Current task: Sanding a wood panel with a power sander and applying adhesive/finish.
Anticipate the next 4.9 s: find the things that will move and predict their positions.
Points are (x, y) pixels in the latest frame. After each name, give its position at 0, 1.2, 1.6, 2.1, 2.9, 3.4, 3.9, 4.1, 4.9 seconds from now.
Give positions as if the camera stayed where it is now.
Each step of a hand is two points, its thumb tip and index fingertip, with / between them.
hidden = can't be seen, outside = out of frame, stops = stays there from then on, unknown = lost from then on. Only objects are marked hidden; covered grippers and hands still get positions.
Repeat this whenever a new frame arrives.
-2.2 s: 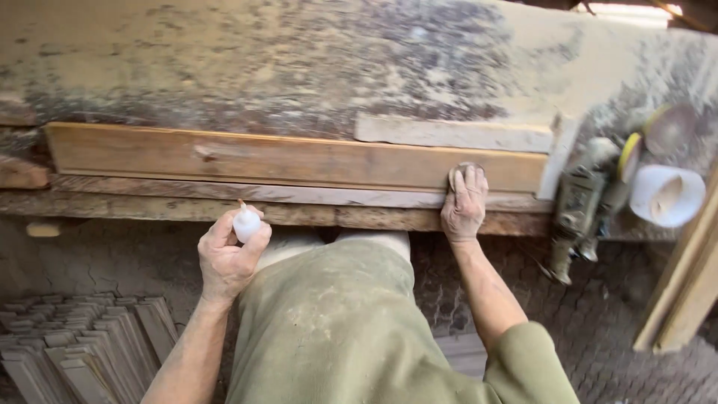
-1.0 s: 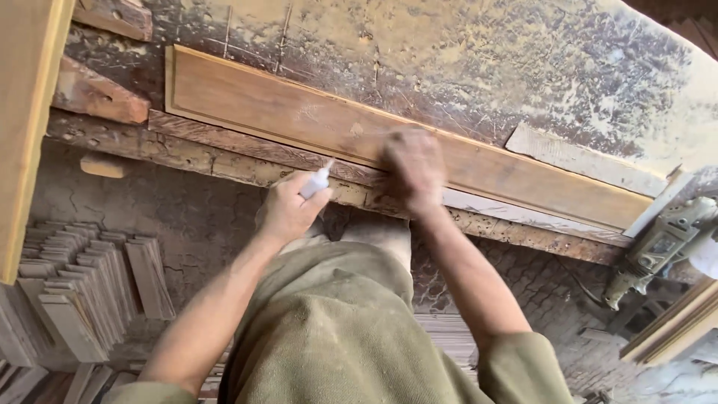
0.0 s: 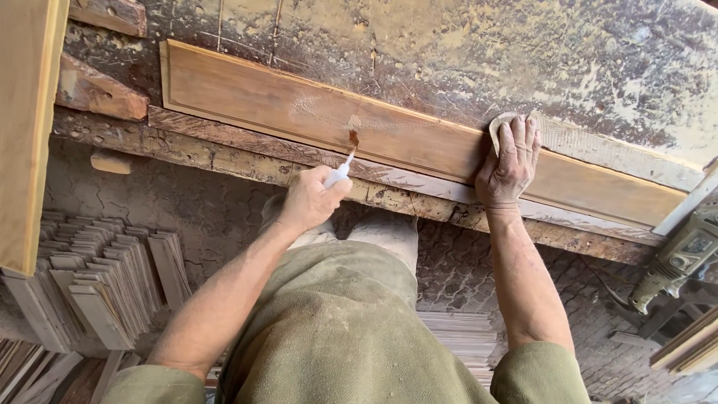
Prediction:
small white glue bottle: (338, 174) (279, 164) (293, 174) (340, 176) (328, 173) (339, 156) (343, 155) (334, 160) (198, 168)
round hand sanding pad: (508, 131) (388, 167) (322, 144) (500, 139) (500, 139) (502, 140) (501, 140) (502, 141) (254, 107)
left hand: (350, 183)/(338, 192) (292, 173)/(283, 174) (305, 181)/(288, 190) (350, 182)/(340, 191) (337, 179)/(332, 186) (350, 160)/(343, 174) (353, 161)/(346, 175) (344, 165)/(341, 175) (208, 175)/(215, 185)
right hand: (497, 142)/(503, 122) (399, 185)/(373, 160) (323, 175)/(302, 145) (490, 153)/(495, 128) (490, 150)/(495, 126) (491, 150)/(495, 126) (492, 151)/(495, 126) (494, 152)/(494, 128) (262, 139)/(236, 116)

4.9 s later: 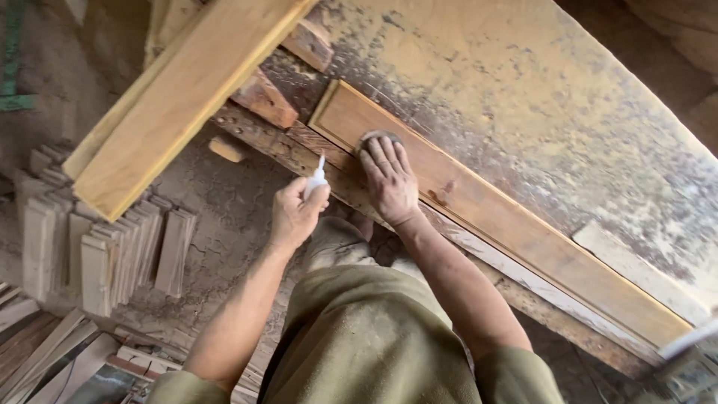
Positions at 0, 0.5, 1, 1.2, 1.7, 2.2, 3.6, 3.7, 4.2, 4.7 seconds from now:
small white glue bottle: (316, 181) (359, 202) (412, 219) (470, 246) (532, 255) (526, 262) (483, 271) (457, 264) (541, 296) (662, 382)
round hand sanding pad: (378, 147) (480, 215) (513, 233) (580, 275) (613, 301) (613, 302) (523, 240) (484, 210) (597, 297) outside
left hand: (325, 189)/(322, 198) (368, 213)/(362, 213) (418, 228)/(410, 226) (477, 257)/(466, 249) (539, 260)/(525, 265) (534, 267)/(520, 274) (490, 282)/(482, 278) (458, 277)/(455, 275) (544, 304)/(536, 302) (665, 393)/(651, 380)
right hand: (371, 173)/(362, 149) (457, 232)/(466, 200) (497, 240)/(506, 226) (570, 283)/(581, 273) (608, 311)/(620, 298) (608, 311)/(620, 298) (518, 262)/(514, 232) (462, 233)/(460, 204) (589, 309)/(602, 294) outside

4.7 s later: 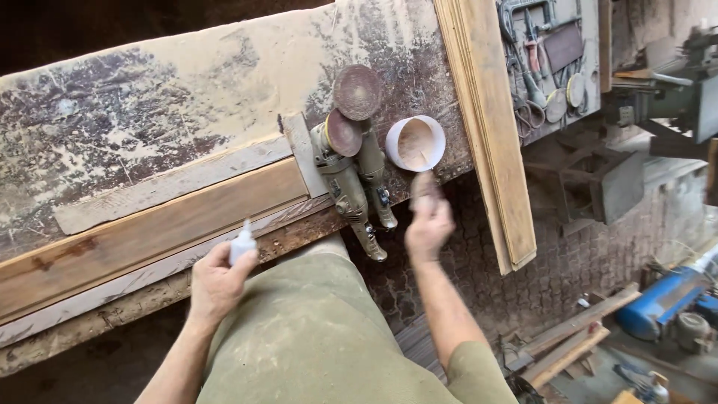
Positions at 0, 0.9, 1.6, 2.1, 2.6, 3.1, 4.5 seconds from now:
small white glue bottle: (243, 246) (445, 174) (448, 165) stops
round hand sanding pad: (425, 189) (464, 124) stops
power sander with yellow-rimmed disc: (369, 151) (369, 151) (376, 147) (401, 195) (357, 363) outside (37, 321)
left hand: (250, 253)/(247, 249) (327, 260)/(315, 247) (275, 293)/(258, 286) (277, 312)/(262, 302) outside/(295, 381) outside (83, 368)/(122, 365)
right hand: (425, 195)/(422, 202) (433, 168)/(448, 164) (362, 158)/(386, 133) (388, 214)/(404, 194) (351, 400)/(351, 348) outside (14, 356)/(28, 321)

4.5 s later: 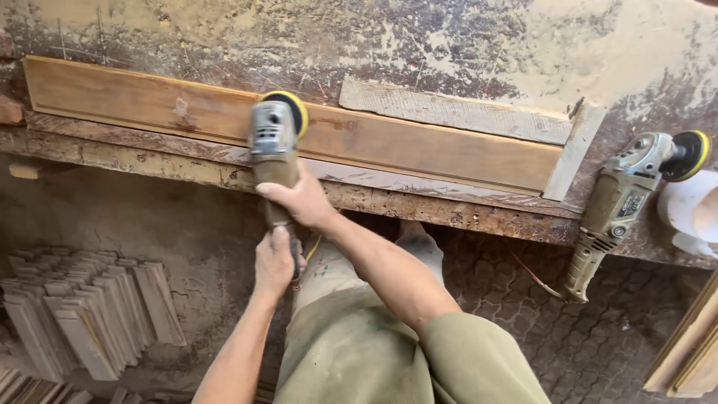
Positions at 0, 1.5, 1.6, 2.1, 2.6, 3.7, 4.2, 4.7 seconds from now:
power sander with yellow-rimmed disc: (275, 168) (466, 215) (443, 214) (466, 218) (395, 209) (222, 182) (352, 207) (500, 215)
left hand: (283, 228)/(296, 241) (458, 269)/(443, 269) (437, 271)/(427, 274) (451, 267)/(441, 262) (388, 266)/(384, 263) (227, 242)/(236, 256) (336, 262)/(333, 260) (465, 258)/(436, 250)
right hand: (261, 189)/(272, 165) (493, 237)/(486, 212) (461, 237)/(478, 214) (488, 239)/(498, 212) (407, 232)/(417, 205) (200, 206)/(223, 178) (341, 229)/(351, 203) (493, 227)/(481, 211)

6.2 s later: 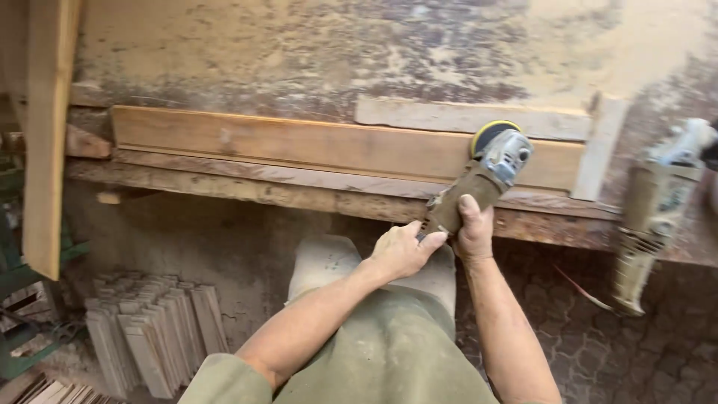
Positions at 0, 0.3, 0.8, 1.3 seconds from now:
power sander with yellow-rimmed disc: (477, 189) (299, 171) (148, 161) (214, 170)
left hand: (444, 238)/(421, 239) (276, 220)/(282, 223) (151, 214)/(171, 231) (190, 218)/(201, 229)
right hand: (464, 199)/(455, 185) (280, 184)/(286, 179) (111, 177)/(137, 162) (182, 181)/(201, 174)

